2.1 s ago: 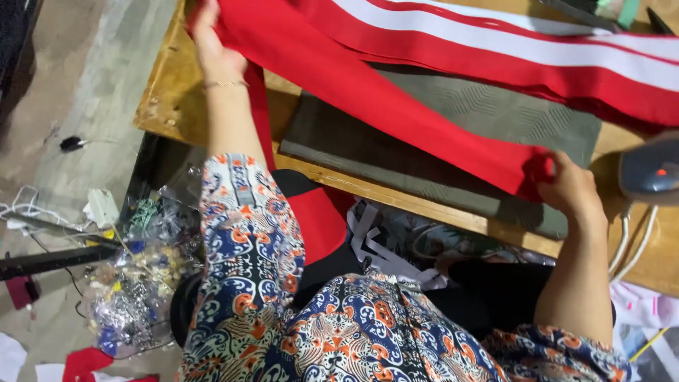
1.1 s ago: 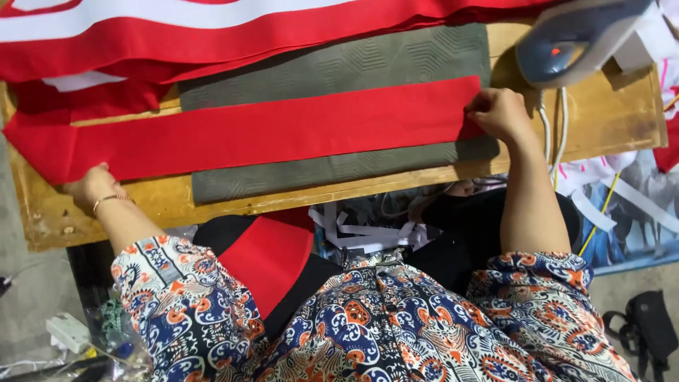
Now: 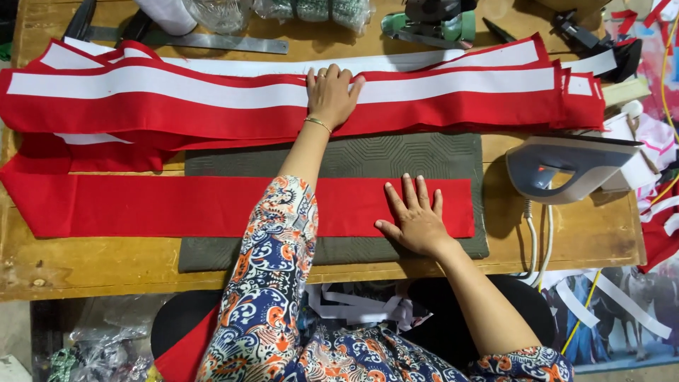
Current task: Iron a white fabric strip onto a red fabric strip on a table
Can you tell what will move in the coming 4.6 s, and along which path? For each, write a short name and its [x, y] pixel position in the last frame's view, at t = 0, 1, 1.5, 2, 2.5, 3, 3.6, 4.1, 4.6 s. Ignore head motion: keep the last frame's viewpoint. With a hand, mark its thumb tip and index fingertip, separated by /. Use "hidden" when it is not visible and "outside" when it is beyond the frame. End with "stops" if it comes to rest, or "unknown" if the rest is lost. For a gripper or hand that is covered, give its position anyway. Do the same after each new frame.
narrow white fabric strip: [286, 67] [286, 67] [293, 68] [296, 70] [306, 66] [310, 64] [306, 67] [298, 60] [302, 62]
left hand: [361, 77]/[350, 80] [347, 86]/[341, 73] [348, 81]/[347, 73] [354, 76]/[350, 51] [350, 74]/[363, 48] [352, 72]/[364, 59] [371, 69]/[365, 67] [366, 56]/[354, 60] [372, 82]/[368, 53]

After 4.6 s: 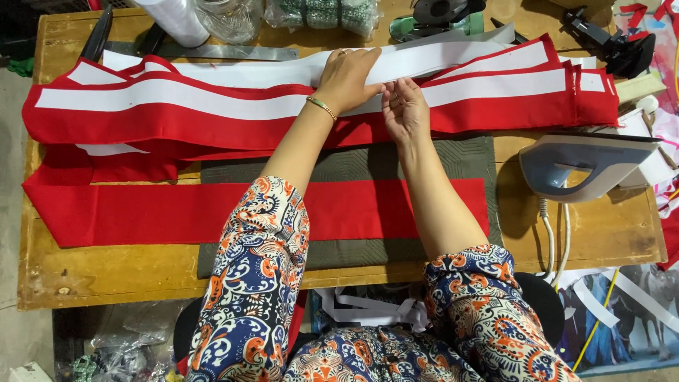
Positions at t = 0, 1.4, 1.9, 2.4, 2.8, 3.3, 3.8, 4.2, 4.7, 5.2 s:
narrow white fabric strip: [313, 68] [435, 21] [304, 39] [273, 84] [258, 119] [248, 177] [252, 140] [248, 135] [258, 140] [258, 145]
left hand: [383, 85]/[378, 56] [340, 9]/[345, 18] unknown
right hand: [399, 78]/[404, 80] [406, 78]/[430, 79] [379, 69]/[372, 61] [403, 117]/[411, 121] [402, 160]/[404, 162] [395, 153]/[395, 149] [419, 158]/[419, 151] [438, 148]/[435, 135] [448, 141]/[461, 129] [454, 145]/[466, 133]

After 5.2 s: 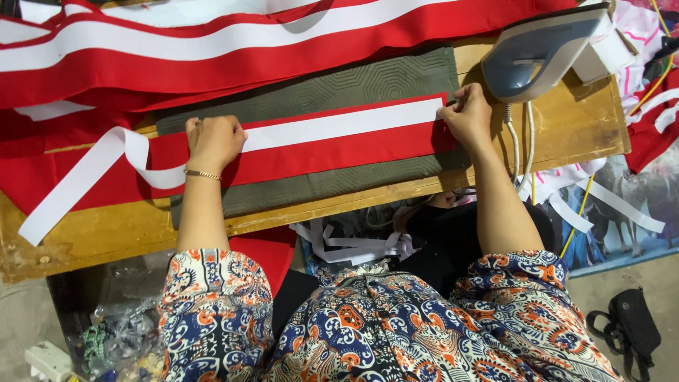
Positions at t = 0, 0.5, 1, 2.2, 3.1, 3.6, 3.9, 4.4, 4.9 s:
narrow white fabric strip: [228, 141] [211, 151] [227, 145] [221, 133] [201, 135] stops
blue and white clothes iron: [539, 55] [539, 55] [539, 55] [539, 55] [539, 55] [491, 12] [405, 116] [321, 118] [438, 95]
left hand: [240, 133]/[238, 137] [234, 127]/[238, 134] [238, 130]/[238, 129] [292, 126]/[243, 121] [296, 123]/[244, 119] [292, 123]/[240, 120] [290, 123]/[240, 120] [243, 125]/[204, 126] [244, 125]/[202, 127]
right hand: [443, 113]/[455, 99] [445, 109]/[461, 95] [455, 110]/[468, 96] [453, 97]/[458, 86] [517, 86]/[559, 84] [503, 25]/[531, 14] [402, 103]/[428, 87] [292, 114]/[327, 94] [420, 79]/[461, 69]

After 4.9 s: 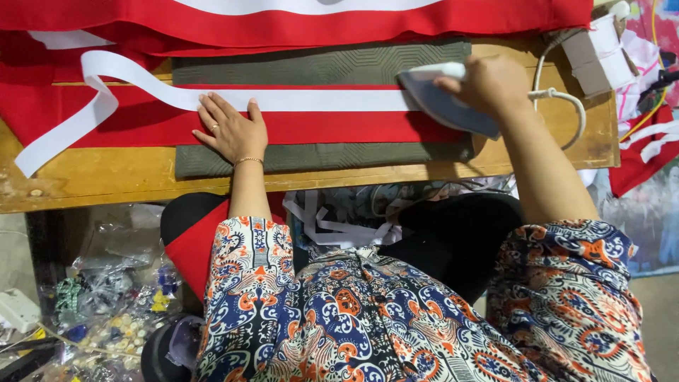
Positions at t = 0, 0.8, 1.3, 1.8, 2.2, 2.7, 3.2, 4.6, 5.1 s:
narrow white fabric strip: [207, 100] [207, 100] [207, 100] [207, 100] [207, 100] [207, 100] [207, 100] [207, 100] [193, 114]
blue and white clothes iron: [451, 98] [444, 89] [426, 82] [466, 97] [370, 95] [467, 99] [430, 105] [443, 108] [306, 135]
left hand: [252, 99]/[208, 94] [251, 100]/[208, 94] [251, 98]/[208, 92] [249, 96]/[205, 91] [251, 98]/[208, 92] [245, 101]/[204, 96] [245, 101]/[204, 96] [246, 105]/[206, 100] [202, 111]/[199, 108]
right hand: [433, 81]/[473, 77] [422, 80]/[460, 73] [398, 75]/[438, 69] [449, 100]/[476, 76] [329, 96]/[360, 84] [428, 97]/[459, 83] [410, 105]/[439, 86] [430, 103]/[466, 84] [291, 119]/[322, 98]

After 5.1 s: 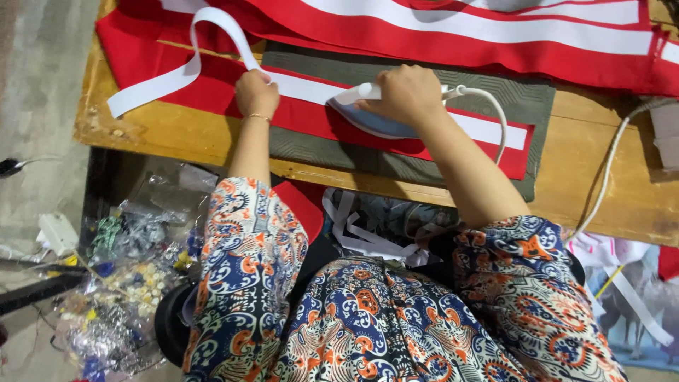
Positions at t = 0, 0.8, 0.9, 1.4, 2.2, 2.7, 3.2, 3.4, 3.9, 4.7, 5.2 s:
narrow white fabric strip: [271, 81] [272, 86] [273, 87] [275, 81] [278, 79] [282, 82] [291, 86] [291, 83] [285, 84] stops
blue and white clothes iron: [384, 109] [471, 130] [435, 120] [399, 121] [337, 96] [346, 106] [509, 144] [450, 126] [377, 113] [455, 127] [364, 108]
left hand: [273, 84]/[271, 81] [266, 91]/[274, 82] [266, 91]/[273, 82] [271, 80]/[282, 74] [268, 82]/[280, 70] [273, 84]/[284, 79] [288, 84]/[296, 78] [289, 82]/[294, 76] [280, 81]/[289, 78] stops
right hand: [358, 104]/[389, 92] [454, 121]/[493, 115] [412, 112]/[448, 106] [373, 109]/[407, 104] [309, 75]/[336, 68] [324, 96]/[350, 82] [499, 136]/[536, 125] [434, 123]/[470, 113] [354, 108]/[384, 95] [443, 126]/[478, 111] [344, 104]/[372, 87]

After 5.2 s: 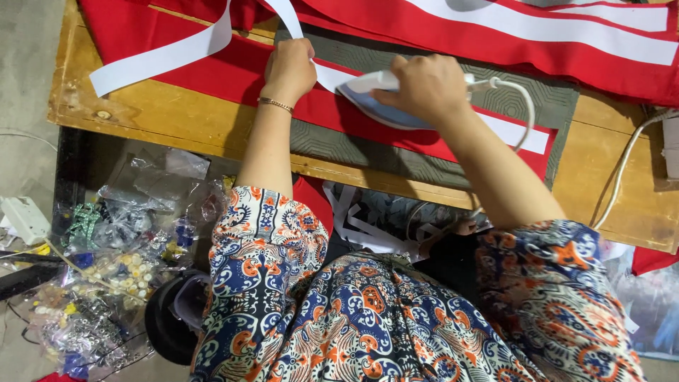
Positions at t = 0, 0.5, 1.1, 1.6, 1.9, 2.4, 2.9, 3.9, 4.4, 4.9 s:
blue and white clothes iron: [395, 99] [419, 104] [537, 141] [391, 95] [476, 121] [524, 138] [380, 94] [454, 122] [388, 101] [571, 155]
right hand: [373, 92]/[406, 75] [397, 94]/[434, 84] [526, 134]/[565, 125] [367, 82]/[399, 69] [453, 109]/[492, 103] [508, 129]/[549, 126] [353, 83]/[382, 65] [430, 114]/[468, 103] [365, 90]/[396, 73] [558, 139]/[599, 136]

